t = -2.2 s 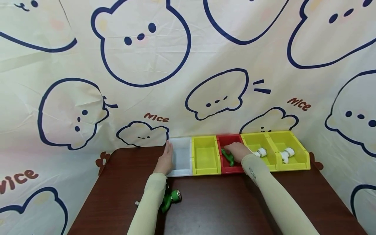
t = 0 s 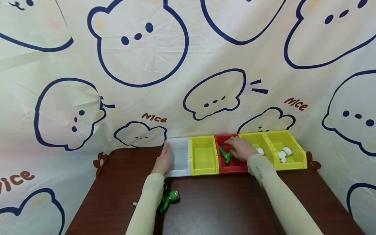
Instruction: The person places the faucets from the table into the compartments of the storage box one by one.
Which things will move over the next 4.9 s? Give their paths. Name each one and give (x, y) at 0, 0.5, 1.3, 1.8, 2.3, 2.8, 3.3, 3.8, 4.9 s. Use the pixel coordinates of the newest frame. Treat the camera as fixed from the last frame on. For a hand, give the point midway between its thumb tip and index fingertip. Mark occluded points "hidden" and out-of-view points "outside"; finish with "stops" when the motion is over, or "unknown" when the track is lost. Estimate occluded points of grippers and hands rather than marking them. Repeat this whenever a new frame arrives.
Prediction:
green faucet: (167, 199) (167, 199) (167, 199) (167, 199) (167, 199) (170, 198) (173, 193) (192, 170) (204, 154)
left hand: (165, 153) (166, 153) (170, 150) (170, 183) (167, 201) (171, 203) (175, 195) (193, 172) (205, 155)
right hand: (223, 148) (253, 134) (258, 139) stops

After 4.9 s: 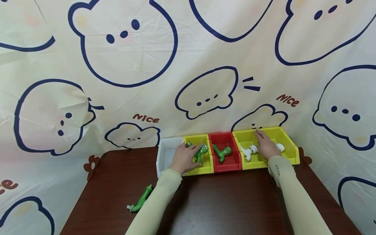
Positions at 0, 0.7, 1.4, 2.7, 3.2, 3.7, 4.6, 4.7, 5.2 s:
left hand: (199, 155) (198, 155) (198, 157) (196, 156) (198, 159) (198, 159) (200, 157) (199, 156) (175, 163)

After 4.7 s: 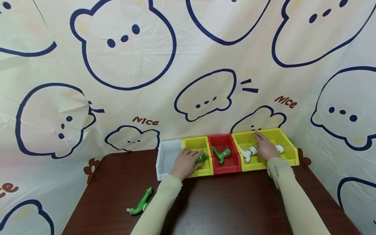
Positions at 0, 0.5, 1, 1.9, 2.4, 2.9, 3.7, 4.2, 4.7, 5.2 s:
green faucet: (142, 204) (142, 204) (142, 204) (145, 199) (146, 189) (149, 180) (161, 165) (169, 155) stops
left hand: (199, 158) (175, 165) (149, 198) (141, 204) (140, 192) (149, 182) (159, 170) (169, 159) stops

